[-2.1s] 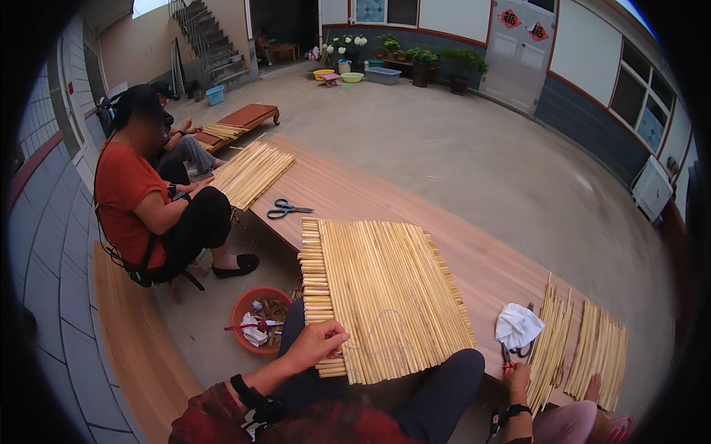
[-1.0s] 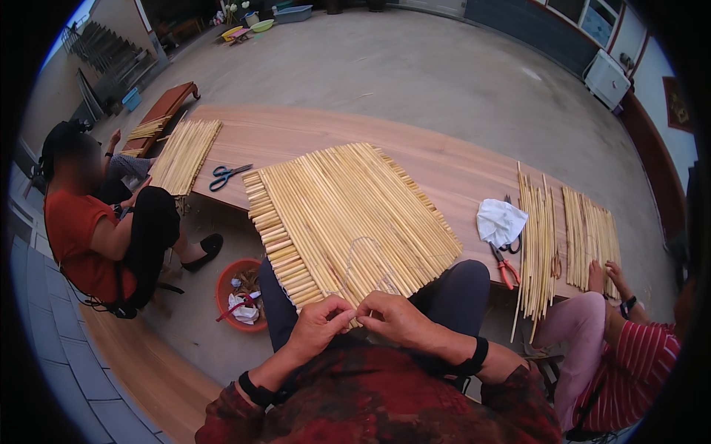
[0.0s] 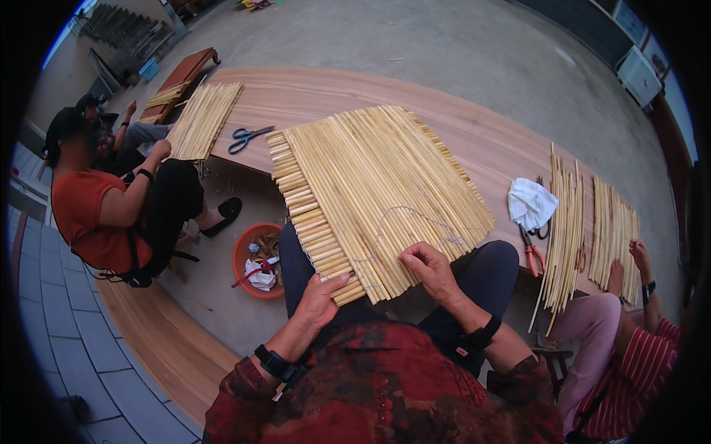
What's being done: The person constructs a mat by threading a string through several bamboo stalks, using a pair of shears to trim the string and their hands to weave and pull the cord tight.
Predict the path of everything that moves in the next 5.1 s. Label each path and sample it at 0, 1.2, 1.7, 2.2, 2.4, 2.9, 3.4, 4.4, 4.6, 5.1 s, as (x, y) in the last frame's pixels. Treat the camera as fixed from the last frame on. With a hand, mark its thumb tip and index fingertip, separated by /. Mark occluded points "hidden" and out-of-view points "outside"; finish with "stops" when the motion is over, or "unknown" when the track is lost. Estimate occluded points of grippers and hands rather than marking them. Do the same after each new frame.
bamboo stalk mat: (373, 198) (374, 206) (373, 203) (370, 213) (363, 213) (360, 209) (355, 197) stops
thin gray string with needle: (405, 222) (393, 235) (390, 238) (443, 204) (468, 214) (403, 282) (323, 275) (322, 285) stops
left hand: (347, 276)/(346, 257) (344, 291)/(330, 265) (356, 281)/(341, 264) (337, 287)/(320, 265) (331, 290)/(314, 268) (325, 295)/(308, 272) stops
right hand: (405, 260)/(403, 261) (378, 272)/(377, 270) (375, 272)/(375, 273) (651, 194)/(647, 186) (656, 209)/(655, 202) (495, 239)/(492, 236) (342, 280)/(340, 274) (350, 287)/(343, 277) (344, 285)/(334, 273) (341, 287)/(335, 275)

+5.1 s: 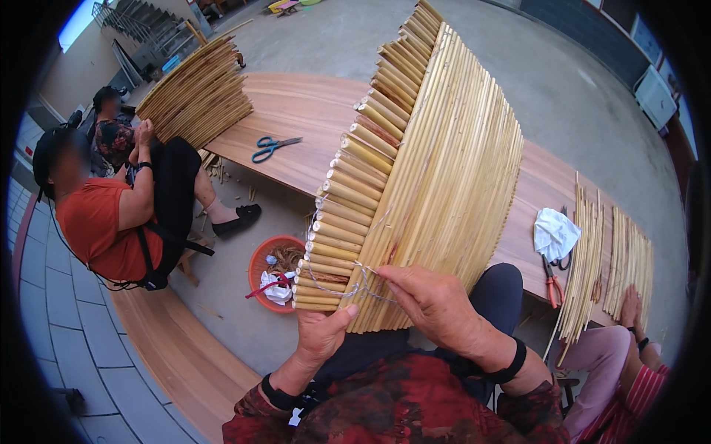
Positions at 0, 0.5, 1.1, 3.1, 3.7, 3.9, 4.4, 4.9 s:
bamboo stalk mat: (422, 178) (433, 174) (467, 176) (461, 170) (464, 169) (467, 169) (483, 176) (494, 180)
thin gray string with needle: (362, 286) (366, 290) (394, 285) (386, 283) (385, 284) (384, 284) (397, 300) (408, 311)
left hand: (355, 309)/(335, 269) (357, 312)/(346, 276) (372, 312)/(359, 270) (367, 313)/(347, 269) (366, 314)/(346, 270) (366, 315)/(349, 272) (376, 326)/(368, 289) (384, 338)/(379, 299)
right hand: (393, 290)/(386, 271) (402, 295)/(391, 277) (424, 302)/(416, 280) (418, 298)/(410, 277) (417, 299)/(409, 279) (418, 301)/(409, 282) (428, 318)/(419, 296) (436, 326)/(430, 304)

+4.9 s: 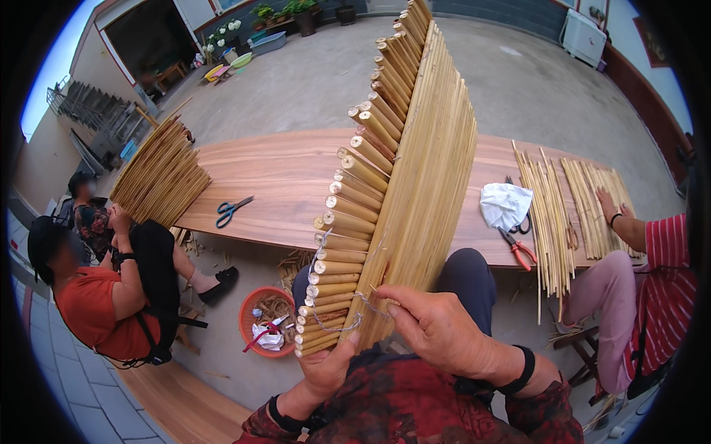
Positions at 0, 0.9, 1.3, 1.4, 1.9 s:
bamboo stalk mat: (402, 180) (376, 172) (373, 169) (370, 173) (367, 171)
thin gray string with needle: (364, 305) (361, 274) (350, 269) (348, 275) (334, 285)
left hand: (355, 335)/(339, 303) (339, 300)/(321, 275) (336, 312)/(317, 276) (340, 319)/(325, 279) (329, 326)/(304, 282)
right hand: (393, 311)/(382, 295) (394, 276)/(385, 270) (383, 276)/(378, 268) (377, 277)/(369, 266) (371, 301)/(356, 279)

